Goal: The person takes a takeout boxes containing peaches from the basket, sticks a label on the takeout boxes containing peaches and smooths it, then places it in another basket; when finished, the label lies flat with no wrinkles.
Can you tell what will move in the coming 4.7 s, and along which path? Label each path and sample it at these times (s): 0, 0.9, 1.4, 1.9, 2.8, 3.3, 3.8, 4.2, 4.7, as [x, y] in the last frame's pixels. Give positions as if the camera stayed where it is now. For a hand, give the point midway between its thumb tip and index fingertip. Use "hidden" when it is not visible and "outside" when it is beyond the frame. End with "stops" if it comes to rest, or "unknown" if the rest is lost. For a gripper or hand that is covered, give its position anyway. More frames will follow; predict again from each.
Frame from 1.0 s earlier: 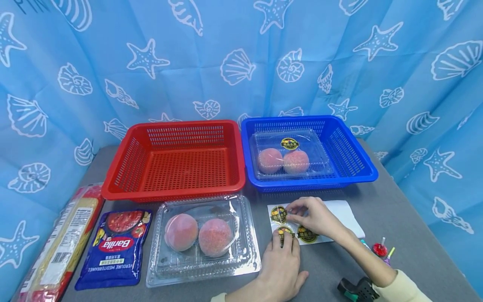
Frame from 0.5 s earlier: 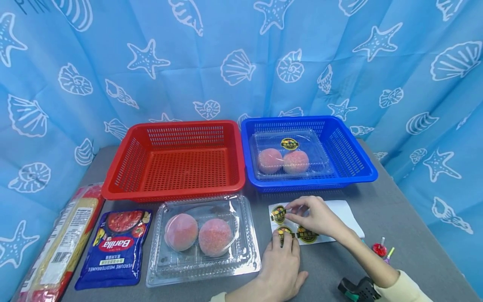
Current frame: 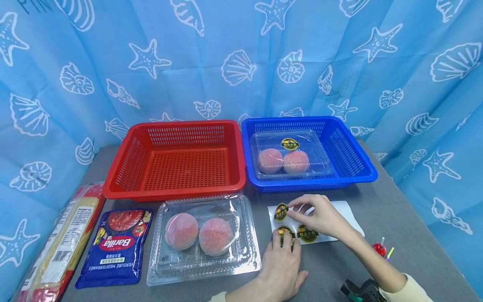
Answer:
clear plastic box of peaches: [203, 238] [203, 238] [205, 236] [217, 234] [221, 233] stops
round black and gold sticker label: [281, 211] [269, 203] [237, 207] [222, 215] [215, 220] stops
left hand: [307, 255] [280, 288] [190, 247] [203, 246] [209, 241] [214, 244] stops
right hand: [293, 212] [284, 205] [253, 210] [237, 217] [230, 224] [230, 224] [223, 224] [216, 224] [232, 220]

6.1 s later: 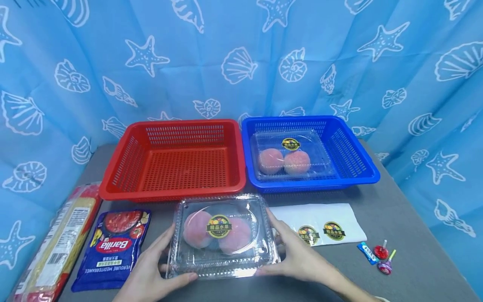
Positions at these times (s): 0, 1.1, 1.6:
clear plastic box of peaches: [222, 236] [282, 150] hidden
round black and gold sticker label: [219, 226] [277, 140] hidden
left hand: [192, 245] [250, 156] unknown
right hand: [266, 236] [327, 155] unknown

